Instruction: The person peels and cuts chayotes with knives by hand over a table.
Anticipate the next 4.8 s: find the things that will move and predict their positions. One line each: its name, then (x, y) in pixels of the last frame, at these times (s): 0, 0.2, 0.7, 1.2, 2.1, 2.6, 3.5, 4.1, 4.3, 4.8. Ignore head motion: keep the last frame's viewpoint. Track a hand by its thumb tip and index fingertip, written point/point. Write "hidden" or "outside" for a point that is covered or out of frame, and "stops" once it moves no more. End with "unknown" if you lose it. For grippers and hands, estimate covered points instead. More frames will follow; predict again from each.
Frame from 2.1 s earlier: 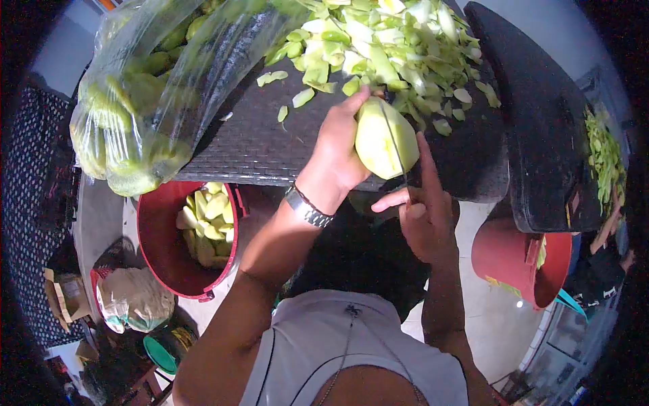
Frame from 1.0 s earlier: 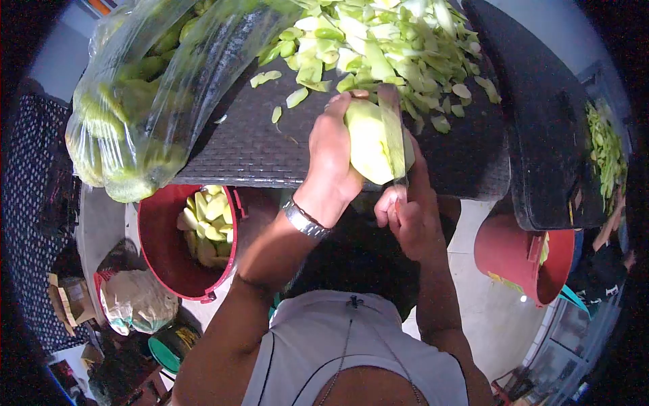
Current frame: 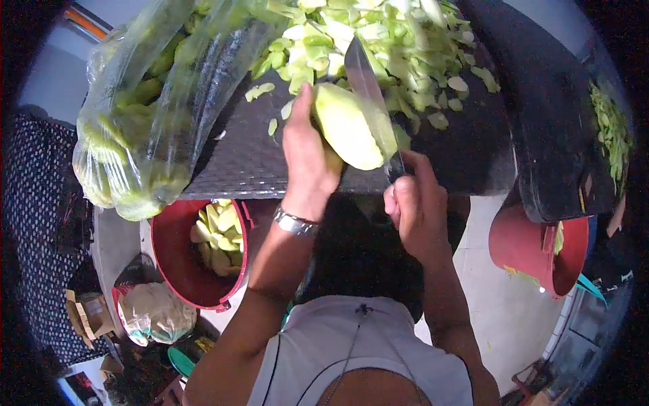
large knife with red handle: (377, 122) (370, 127) (401, 159) (392, 135) (361, 98) (361, 117) (379, 118) (368, 110) (372, 112) (380, 112)
peeled pale green chayote: (352, 127) (366, 139) (382, 148) (374, 133) (366, 123) (359, 125) (372, 127) (364, 117) stops
left hand: (302, 86)/(327, 86) (286, 96)/(270, 56) (402, 132)/(399, 108) (395, 109)/(378, 92) (355, 113)/(335, 96) (335, 131)/(286, 87) (387, 139)/(362, 102) (384, 133)/(356, 93) (390, 125)/(368, 83) (378, 117)/(352, 89)
right hand: (388, 184)/(394, 155) (389, 185)/(399, 171) (396, 180)/(401, 170) (400, 158)/(408, 153) (386, 112)/(400, 95) (407, 128)/(416, 108) (423, 137)/(426, 108) (407, 125)/(408, 110) (393, 131)/(414, 128) (406, 134)/(422, 129)

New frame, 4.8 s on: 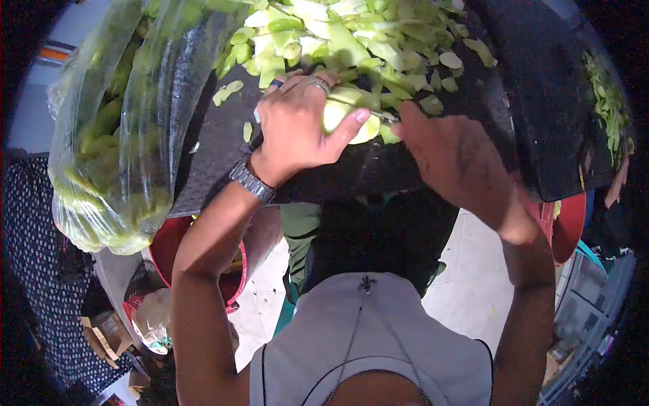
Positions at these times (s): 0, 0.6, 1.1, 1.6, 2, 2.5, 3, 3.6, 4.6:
large knife with red handle: (367, 111) (368, 101) (458, 84) (481, 104) (456, 98) (475, 97) (454, 75) (403, 162) (299, 152)
peeled pale green chayote: (350, 117) (356, 120) (345, 136) (393, 125) (382, 128) (365, 124) (369, 157) (338, 129) (333, 116)
peeled chayote half: hidden (373, 87) (419, 96) stops
left hand: (365, 114)/(331, 82) (368, 105)/(330, 61) (363, 150)/(308, 100) (391, 153)/(370, 113) (381, 117)/(372, 99) (271, 102)/(356, 80) (318, 117)/(390, 105) (300, 103)/(330, 81) (275, 118)/(305, 86)
right hand: (400, 136)/(418, 127) (396, 136)/(406, 131) (456, 133)/(440, 136) (460, 153)/(451, 152) (447, 135)/(432, 127) (459, 144)/(442, 132) (438, 115)/(432, 122) (408, 212)/(408, 222) (329, 188)/(384, 112)

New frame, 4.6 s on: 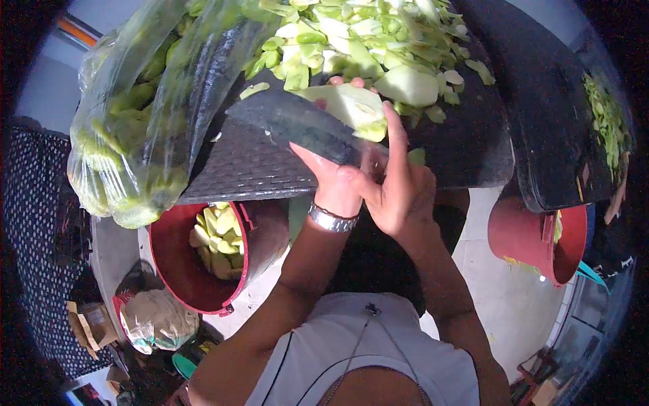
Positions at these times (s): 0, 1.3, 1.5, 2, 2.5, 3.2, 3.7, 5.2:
large knife with red handle: (319, 134) (369, 48) (362, 22) (374, 101) (398, 168) (392, 157) (417, 122) (348, 61)
peeled pale green chayote: (350, 110) (333, 133) (327, 122) (322, 122) (332, 122) (369, 139) (327, 122) (301, 82)
left hand: (301, 105)/(328, 83) (287, 105)/(314, 90) (279, 92)/(322, 81) (280, 92)/(306, 86) (305, 89)/(326, 83) (340, 105)/(378, 105) (270, 99)/(320, 79) (259, 54)/(280, 46)
right hand: (343, 170)/(393, 105) (385, 109)/(400, 75) (384, 39)/(385, 36) (398, 131)/(389, 133) (413, 193)/(410, 198) (399, 180)/(387, 182) (389, 188)/(401, 154) (366, 43)/(357, 114)

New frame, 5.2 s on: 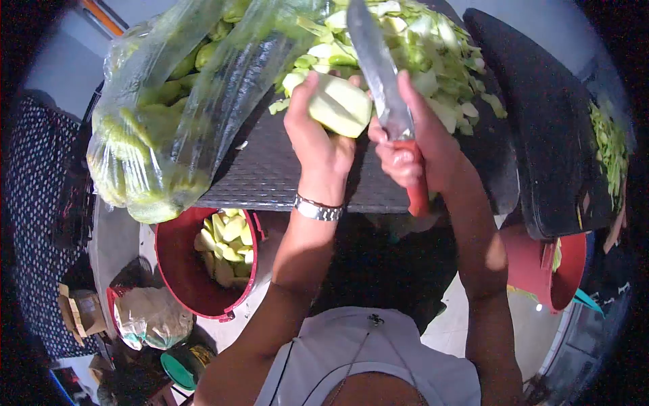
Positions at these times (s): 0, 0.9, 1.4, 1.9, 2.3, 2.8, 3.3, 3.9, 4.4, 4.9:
large knife with red handle: (385, 91) (396, 180) (393, 176) (405, 158) (379, 177) (367, 189) (361, 184) (421, 100) (396, 155) (383, 171)
peeled pale green chayote: (339, 105) (338, 124) (357, 140) (371, 155) (359, 147) (347, 142) (366, 169) (347, 126) (343, 134) (348, 136)
left hand: (304, 73)/(321, 67) (315, 94)/(345, 88) (348, 112)/(378, 111) (344, 132)/(370, 122) (307, 117)/(355, 108) (292, 119)/(338, 110) (315, 154)/(358, 133) (332, 101)/(348, 92) (316, 105)/(336, 97) (326, 100)/(365, 103)
right hand: (403, 76)/(389, 141) (412, 206)/(411, 208) (402, 205)/(400, 198) (416, 177)/(404, 187) (394, 216)/(397, 205) (384, 224)/(396, 215) (383, 218)/(401, 195) (439, 110)/(414, 145) (415, 175)/(405, 191) (397, 194)/(390, 204)

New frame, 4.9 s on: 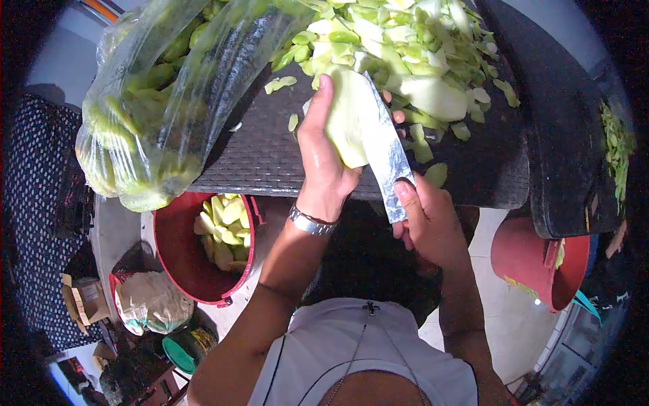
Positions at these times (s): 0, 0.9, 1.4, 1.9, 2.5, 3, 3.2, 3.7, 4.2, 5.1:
large knife with red handle: (386, 157) (390, 154) (392, 147) (391, 145) (367, 145) (396, 57) (396, 87) (337, 173) (338, 163) (416, 147)
peeled pale green chayote: (347, 118) (353, 118) (352, 114) (368, 129) (343, 130) (324, 119) (329, 121) (340, 126) (351, 132) (340, 122)
left hand: (322, 77)/(368, 81) (344, 89)/(365, 86) (321, 75)/(357, 74) (339, 90)/(369, 94) (316, 83)/(356, 87) (275, 89)/(321, 75) (273, 92)/(323, 75) (272, 106)/(335, 88) (279, 115)/(347, 98) (343, 131)/(342, 87)
right hand: (401, 183)/(393, 193) (407, 169)/(395, 194) (408, 166)/(395, 188) (400, 160)/(387, 183) (387, 157)/(368, 186) (410, 83)/(425, 89) (410, 138)/(423, 147) (372, 196)/(387, 197) (367, 191)/(380, 186) (453, 162)/(387, 210)

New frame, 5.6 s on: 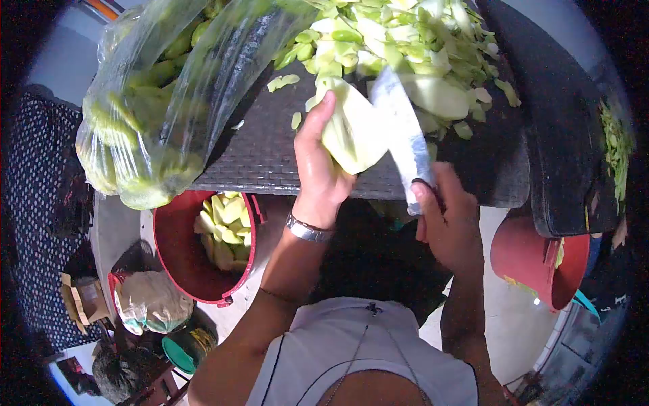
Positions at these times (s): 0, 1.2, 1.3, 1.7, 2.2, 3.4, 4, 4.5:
large knife with red handle: (408, 152) (402, 167) (399, 161) (393, 153) (378, 106) (402, 66) (396, 109) (390, 125)
peeled pale green chayote: (353, 126) (372, 141) (366, 138) (361, 139) (341, 111) (346, 90) (341, 101) (349, 110)
left hand: (324, 94)/(345, 89) (375, 112)/(385, 104) (372, 113)/(380, 104) (374, 126)/(367, 103) (358, 114)/(346, 73) (323, 54)/(339, 46) (305, 63)/(331, 54) (333, 73)/(351, 64)
right hand: (416, 185)/(423, 170) (406, 194)/(407, 191) (407, 192)/(406, 191) (410, 179)/(414, 185) (378, 117)/(406, 135) (399, 73)/(407, 107) (400, 138)/(427, 141) (398, 150)/(423, 160)

